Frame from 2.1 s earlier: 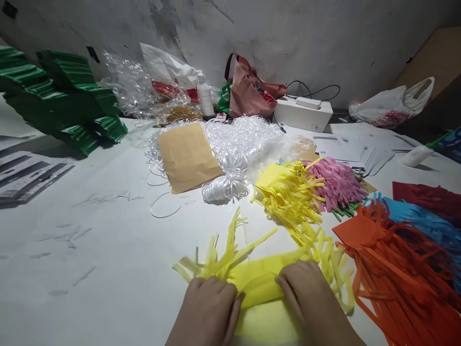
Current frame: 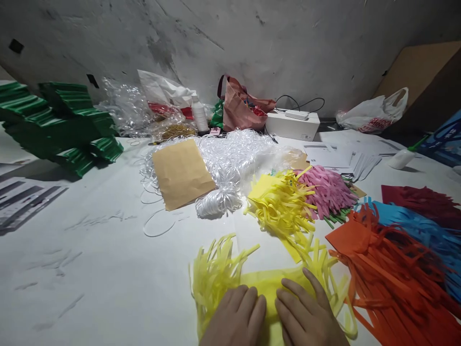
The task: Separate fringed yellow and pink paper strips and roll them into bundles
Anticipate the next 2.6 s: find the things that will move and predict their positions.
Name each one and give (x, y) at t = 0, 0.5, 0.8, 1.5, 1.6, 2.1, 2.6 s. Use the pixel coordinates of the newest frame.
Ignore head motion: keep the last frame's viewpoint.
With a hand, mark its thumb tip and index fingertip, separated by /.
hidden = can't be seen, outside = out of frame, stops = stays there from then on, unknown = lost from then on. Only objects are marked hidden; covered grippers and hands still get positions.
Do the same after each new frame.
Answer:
right hand: (287, 307)/(273, 305) (290, 296)/(279, 294) (288, 283)/(284, 290) (274, 292)/(272, 308) (274, 293)/(271, 305) (296, 296)/(285, 303) (292, 275)/(284, 284)

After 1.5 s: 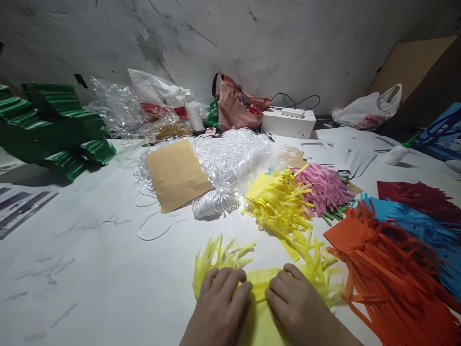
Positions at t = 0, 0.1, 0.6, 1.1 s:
yellow fringed paper strip: (261, 284) (262, 284) (264, 293) (263, 288)
left hand: (241, 292)/(248, 297) (247, 296)/(254, 302) (239, 306)/(247, 309) (235, 292)/(241, 301)
right hand: (273, 293)/(271, 308) (273, 294)/(270, 306) (295, 296)/(284, 303) (290, 275)/(283, 284)

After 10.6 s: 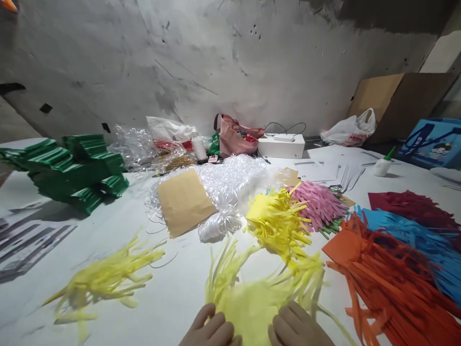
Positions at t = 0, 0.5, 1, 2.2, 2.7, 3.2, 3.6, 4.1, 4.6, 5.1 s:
yellow fringed paper strip: (256, 308) (253, 321) (252, 317) (256, 307) (256, 313) (256, 309) (254, 309) (258, 314) (260, 310) (249, 314)
right hand: (280, 323)/(269, 333) (289, 341)/outside (271, 323)/(277, 337) (275, 316)/(266, 325) (282, 305)/(282, 323) (278, 282)/(277, 296) (266, 311)/(268, 328) (287, 304)/(282, 321) (281, 289)/(273, 298) (253, 313)/(259, 322)

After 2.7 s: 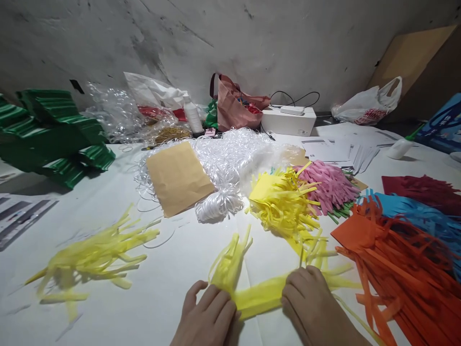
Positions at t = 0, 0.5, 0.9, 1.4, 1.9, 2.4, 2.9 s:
left hand: (231, 306)/(235, 319) (234, 288)/(231, 310) (240, 295)/(245, 300) (238, 304)/(243, 316) (235, 292)/(243, 303) (239, 296)/(245, 309) (239, 297)/(244, 308)
right hand: (288, 291)/(287, 308) (284, 267)/(282, 281) (271, 297)/(271, 312) (292, 290)/(287, 306) (288, 276)/(278, 284) (257, 300)/(262, 306) (303, 295)/(289, 302)

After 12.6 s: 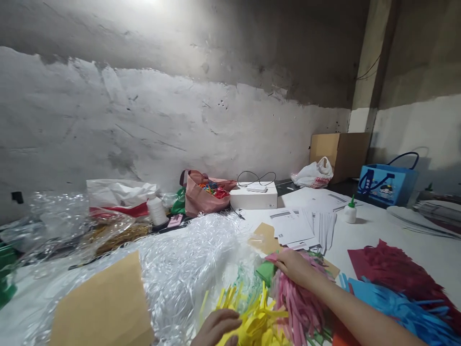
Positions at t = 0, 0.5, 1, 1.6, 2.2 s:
right hand: (272, 261)/(278, 268) (269, 291)/(267, 294) (270, 292)/(268, 300) (269, 291)/(266, 298) (271, 297)/(271, 304)

